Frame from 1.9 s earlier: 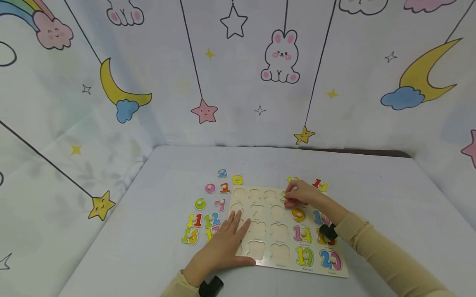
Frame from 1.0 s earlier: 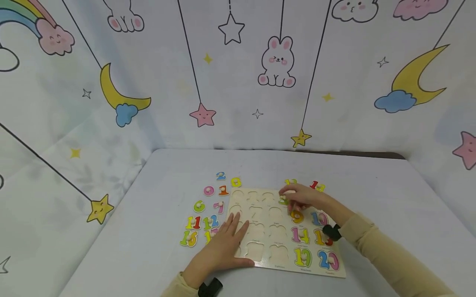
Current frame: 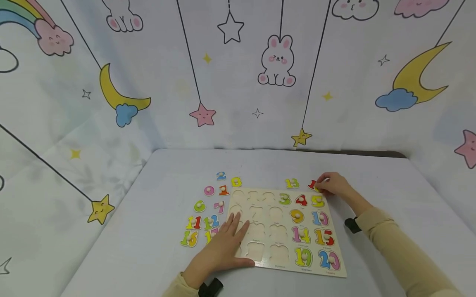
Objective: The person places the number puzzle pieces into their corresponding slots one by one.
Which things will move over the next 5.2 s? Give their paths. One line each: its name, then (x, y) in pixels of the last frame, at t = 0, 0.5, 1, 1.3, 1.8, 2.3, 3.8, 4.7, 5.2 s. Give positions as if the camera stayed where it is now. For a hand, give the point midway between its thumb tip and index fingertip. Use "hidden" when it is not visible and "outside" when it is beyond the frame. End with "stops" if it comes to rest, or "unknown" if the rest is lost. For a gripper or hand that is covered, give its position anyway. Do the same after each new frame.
red and yellow number 18 piece: (316, 186) (318, 179) (283, 223) (278, 247) (279, 253) stops
yellow and green number 13 piece: (292, 183) (292, 183) (292, 183) (292, 183) (292, 183) (292, 183) (288, 190) (278, 231) (278, 232)
right hand: (319, 185) (319, 180) (284, 223) (280, 248) (278, 254) (284, 209) (290, 191) (278, 232) (284, 215)

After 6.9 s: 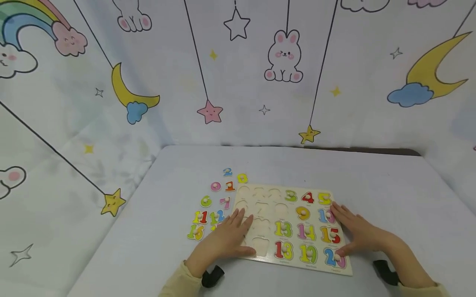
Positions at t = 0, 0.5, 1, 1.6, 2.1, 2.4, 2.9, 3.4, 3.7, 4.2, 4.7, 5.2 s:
yellow and red number 11 piece: (200, 217) (200, 217) (201, 217) (200, 212) (202, 203) (217, 207) (239, 227) (239, 222) stops
left hand: (256, 235) (210, 197) (204, 219) (203, 213) (206, 205) (220, 208) (243, 230) (243, 226) (245, 224) (244, 224) (245, 224) (206, 217)

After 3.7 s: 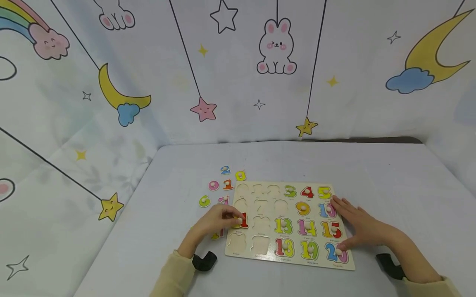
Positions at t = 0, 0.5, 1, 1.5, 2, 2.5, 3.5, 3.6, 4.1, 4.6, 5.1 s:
green and yellow number 16 piece: (195, 234) (195, 234) (195, 234) (195, 234) (196, 232) (202, 220) (233, 231) (235, 231) (245, 235) (243, 238) (238, 240)
left hand: (243, 223) (243, 223) (243, 223) (203, 218) (199, 234) (207, 221) (238, 231) (239, 232) (250, 237) (248, 241) (242, 243)

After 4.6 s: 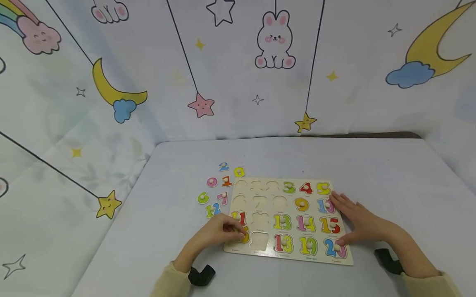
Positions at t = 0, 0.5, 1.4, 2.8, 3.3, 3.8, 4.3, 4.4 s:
yellow and pink number 17 piece: hidden hidden hidden (219, 224) (259, 238) stops
left hand: (246, 238) (241, 240) (241, 240) (227, 225) (266, 239) (265, 238) (265, 236) (262, 235)

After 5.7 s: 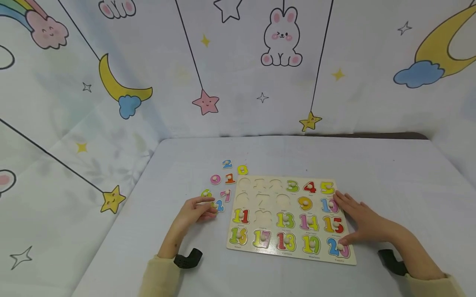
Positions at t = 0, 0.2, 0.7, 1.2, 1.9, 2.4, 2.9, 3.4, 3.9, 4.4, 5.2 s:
green and blue number 12 piece: (216, 206) (216, 206) (219, 206) (256, 212) (264, 218) stops
pink number 7 piece: (225, 196) (225, 196) (225, 196) (225, 196) (225, 196) (226, 195) (226, 195) (230, 188) (264, 196) (262, 200) (262, 201)
left hand: (214, 202) (218, 205) (221, 206) (258, 211) (267, 218) (235, 190) (230, 192) (237, 190) (269, 198) (268, 198) (242, 183)

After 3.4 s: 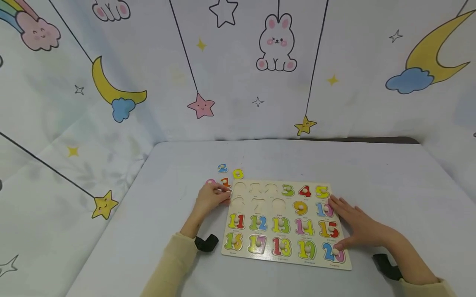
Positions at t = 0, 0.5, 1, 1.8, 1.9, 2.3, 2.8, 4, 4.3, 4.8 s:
pink number 7 piece: (225, 192) (259, 200) (258, 204) stops
green number 6 piece: (201, 199) (201, 199) (201, 199) (201, 199) (201, 199) (201, 200) (226, 197) (237, 203) stops
left hand: (232, 194) (264, 202) (264, 202) (237, 187) (220, 187) (202, 198) (226, 197) (233, 196) (209, 180) (217, 181)

